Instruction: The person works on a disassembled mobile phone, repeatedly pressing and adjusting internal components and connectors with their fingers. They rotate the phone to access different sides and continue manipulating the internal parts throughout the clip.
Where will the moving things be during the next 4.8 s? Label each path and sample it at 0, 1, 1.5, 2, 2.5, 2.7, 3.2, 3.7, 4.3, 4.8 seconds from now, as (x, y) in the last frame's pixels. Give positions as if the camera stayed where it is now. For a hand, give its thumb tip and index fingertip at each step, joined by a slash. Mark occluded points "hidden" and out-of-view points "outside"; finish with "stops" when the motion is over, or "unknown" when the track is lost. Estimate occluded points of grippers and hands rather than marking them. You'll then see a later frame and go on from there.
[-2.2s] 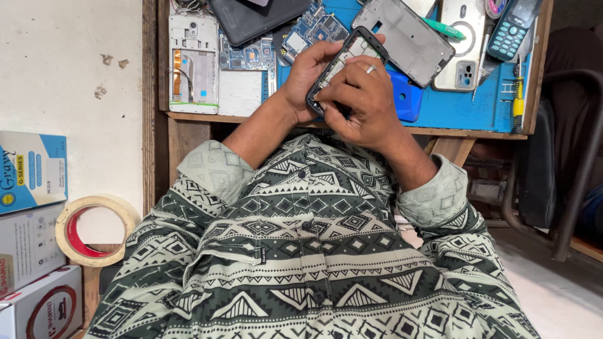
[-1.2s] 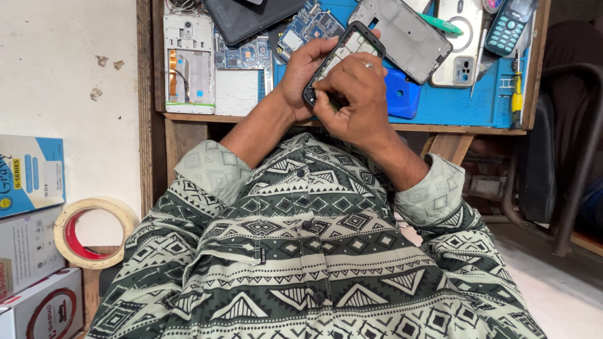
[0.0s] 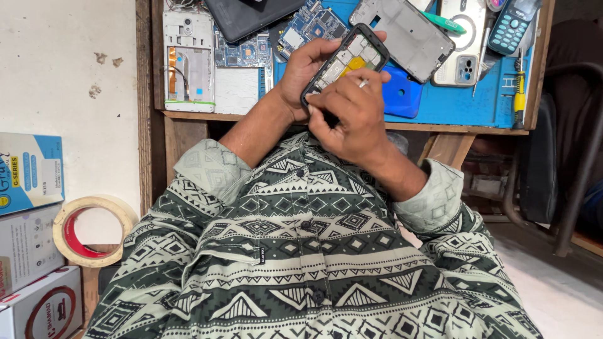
left hand: (335, 44)/(379, 41) (336, 41)/(379, 39) (336, 40)/(380, 40) (336, 39)/(382, 41) (338, 41)/(382, 41) (337, 42)/(380, 41) (337, 41)/(373, 48) (336, 39)/(375, 43) (339, 36)/(364, 52) (337, 31)/(377, 47)
right hand: (315, 108)/(312, 101) (321, 98)/(322, 92) (320, 106)/(317, 99) (321, 102)/(318, 96) (321, 102)/(320, 94) (321, 103)/(321, 97) (323, 88)/(323, 83) (322, 96)/(324, 90) (338, 75)/(340, 70) (380, 36)/(382, 34)

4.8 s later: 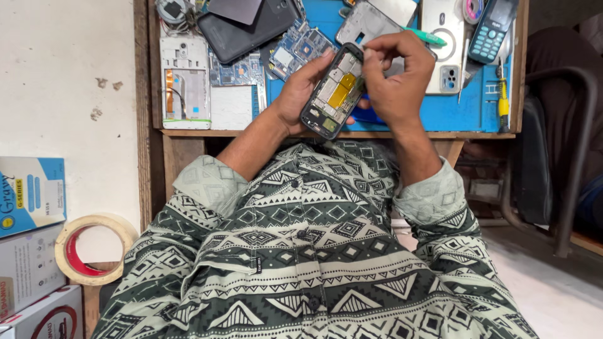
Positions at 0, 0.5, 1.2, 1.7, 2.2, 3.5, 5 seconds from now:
disassembled black phone frame with yellow tape: (336, 91) (322, 77) (325, 80) (325, 81) (325, 81) (327, 86) (307, 76)
left hand: (328, 47)/(366, 60) (307, 37)/(342, 21) (315, 42)/(347, 26) (318, 43)/(346, 25) (321, 46)/(345, 22) (328, 55)/(358, 27) (264, 32)/(311, 44)
right hand: (369, 50)/(371, 48) (378, 52)/(373, 38) (345, 89)/(355, 65) (348, 78)/(355, 62) (359, 58)/(358, 52) (377, 45)/(366, 30) (354, 69)/(354, 60)

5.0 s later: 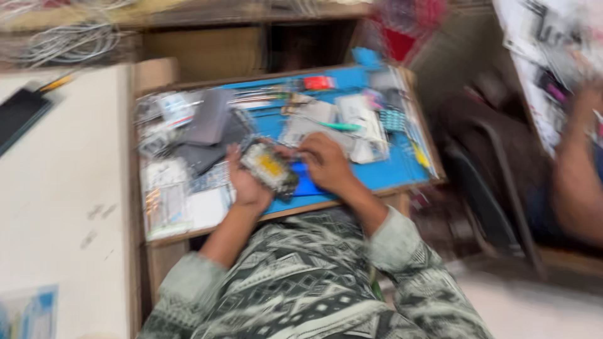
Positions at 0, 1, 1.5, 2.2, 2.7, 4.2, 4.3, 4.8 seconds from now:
left hand: (232, 146)/(267, 147) (252, 147)/(275, 142) (235, 145)/(279, 129) (231, 144)/(279, 130) (243, 142)/(280, 134) (238, 142)/(282, 136) stops
right hand: (303, 156)/(300, 150) (307, 152)/(305, 144) (279, 151)/(275, 141) (271, 150)/(272, 145) (264, 158)/(264, 154) stops

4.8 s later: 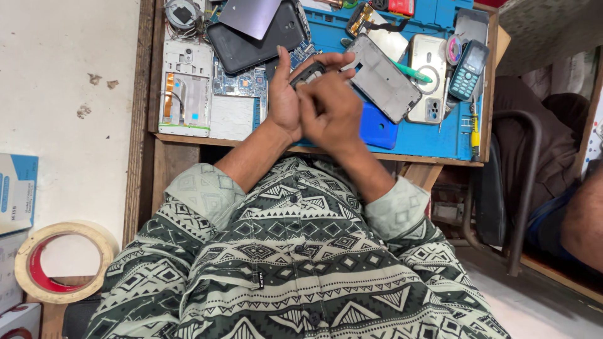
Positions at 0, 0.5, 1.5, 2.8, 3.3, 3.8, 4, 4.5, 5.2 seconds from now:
left hand: (276, 46)/(340, 57) (275, 45)/(338, 57) (270, 41)/(339, 56) (257, 42)/(339, 51) (260, 45)/(344, 52) (258, 41)/(340, 55) (256, 43)/(338, 54) (257, 41)/(343, 52) (284, 46)/(295, 56)
right hand: (312, 85)/(314, 81) (319, 76)/(322, 75) (318, 75)/(322, 74) (336, 77)/(337, 71) (308, 90)/(307, 82) (321, 78)/(323, 73) (328, 72)/(333, 68) (332, 73)/(334, 71) (369, 84)/(360, 81)

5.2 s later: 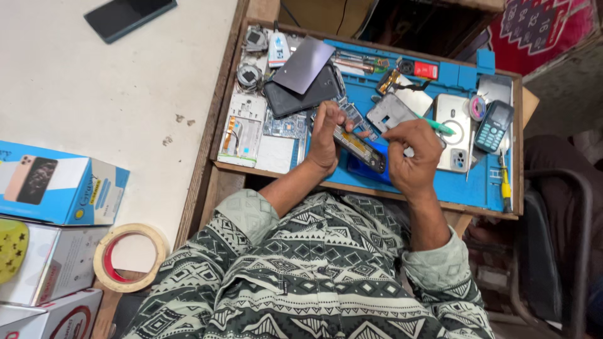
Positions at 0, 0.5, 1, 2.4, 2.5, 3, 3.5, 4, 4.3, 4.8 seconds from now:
disassembled black phone frame with yellow tape: (358, 148) (359, 149) (393, 126) (358, 132) (357, 133) (356, 140) (359, 141) (358, 141) (360, 142) (361, 145)
left hand: (330, 107)/(338, 115) (332, 117)/(341, 120) (347, 128)/(330, 93) (347, 112)/(352, 92) (345, 112)/(353, 92) (355, 115)/(362, 96) (359, 116)/(368, 99) (358, 115)/(368, 98) (360, 117)/(370, 101) (363, 119)/(373, 103)
right hand: (396, 135)/(388, 133) (365, 166)/(381, 153) (425, 119)/(421, 128) (352, 168)/(376, 146) (352, 173)/(376, 147) (391, 135)/(390, 128) (390, 133)/(390, 128) (395, 130)/(396, 121) stops

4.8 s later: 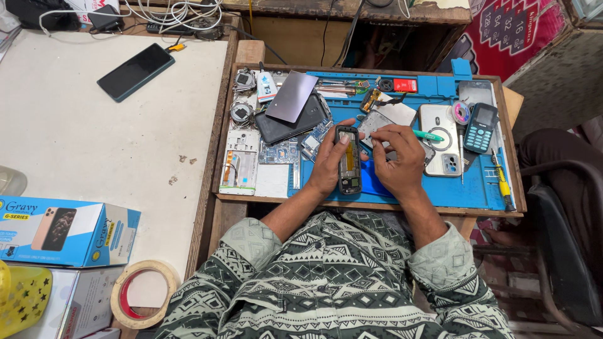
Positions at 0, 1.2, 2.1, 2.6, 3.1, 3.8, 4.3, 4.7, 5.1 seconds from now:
left hand: (344, 136)/(353, 121) (348, 139)/(356, 122) (340, 134)/(356, 123) (340, 136)/(362, 128) (343, 138)/(366, 137) (343, 140)/(366, 136) (349, 144)/(363, 133) (349, 147)/(362, 136) (351, 144)/(359, 138)

